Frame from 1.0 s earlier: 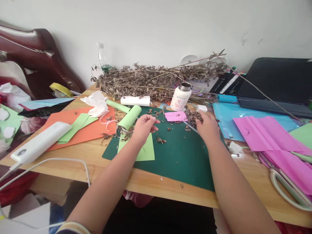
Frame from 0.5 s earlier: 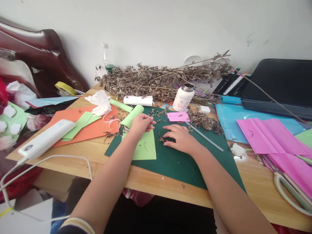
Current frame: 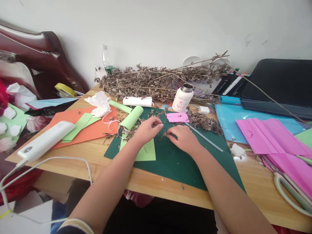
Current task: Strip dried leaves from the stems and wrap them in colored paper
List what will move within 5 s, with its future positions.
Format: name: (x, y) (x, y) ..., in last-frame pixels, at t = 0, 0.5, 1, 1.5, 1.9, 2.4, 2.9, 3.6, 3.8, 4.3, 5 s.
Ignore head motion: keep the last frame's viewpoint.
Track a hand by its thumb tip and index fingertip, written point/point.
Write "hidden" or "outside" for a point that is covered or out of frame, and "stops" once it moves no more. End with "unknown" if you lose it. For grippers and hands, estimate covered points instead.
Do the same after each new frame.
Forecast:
small dried leafy sprig: (164, 135) (169, 130) (172, 131) hidden hidden hidden hidden hidden hidden hidden hidden
left hand: (160, 125)/(160, 126) (164, 130)/(163, 135) (155, 123)/(156, 127) (160, 125)/(158, 130) (167, 130)/(166, 135) (151, 117)/(152, 121) (165, 127)/(163, 131) (151, 114)/(151, 119) (155, 119)/(156, 122) (155, 121)/(152, 108) (170, 139)/(170, 137)
right hand: (169, 135)/(168, 135) (171, 132)/(171, 133) (174, 132)/(173, 135) (196, 121)/(195, 111) (167, 133)/(166, 134) (177, 129)/(176, 133) (171, 130)/(170, 125) (176, 128)/(177, 135) (190, 120)/(193, 113) (173, 131)/(172, 129) (183, 127)/(179, 125)

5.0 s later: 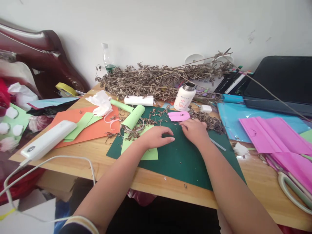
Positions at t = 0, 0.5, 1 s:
left hand: (173, 138)/(173, 136) (164, 124)/(164, 130) (158, 119)/(162, 126)
right hand: (186, 126)/(182, 124) (180, 125)/(179, 118) (175, 121)/(176, 121)

